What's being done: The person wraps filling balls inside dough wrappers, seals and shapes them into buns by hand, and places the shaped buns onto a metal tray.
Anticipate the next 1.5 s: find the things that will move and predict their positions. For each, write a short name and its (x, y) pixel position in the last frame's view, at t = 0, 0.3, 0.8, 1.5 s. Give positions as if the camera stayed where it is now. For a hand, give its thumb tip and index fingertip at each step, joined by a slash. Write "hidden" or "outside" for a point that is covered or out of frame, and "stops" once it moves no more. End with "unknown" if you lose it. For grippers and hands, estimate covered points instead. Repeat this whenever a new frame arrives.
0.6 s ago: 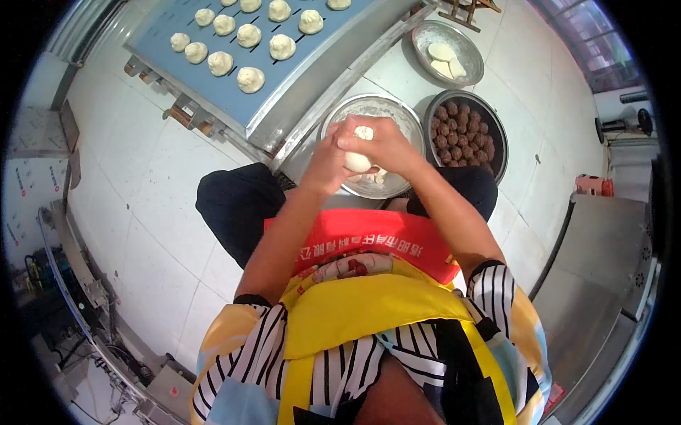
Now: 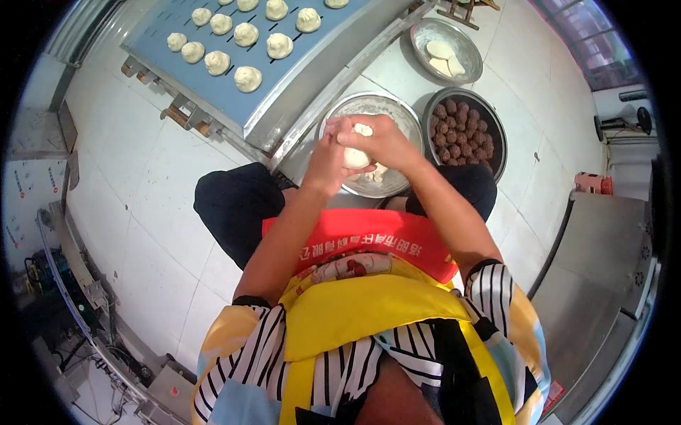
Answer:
white dough bun: (356, 151) (354, 151) (342, 137) (344, 133)
left hand: (336, 115)/(356, 118) (335, 113)/(355, 122) (319, 115)/(332, 113) (316, 108)/(353, 109)
right hand: (338, 137)/(335, 127) (336, 139)/(334, 122) (341, 135)/(358, 125) (355, 124)/(359, 114)

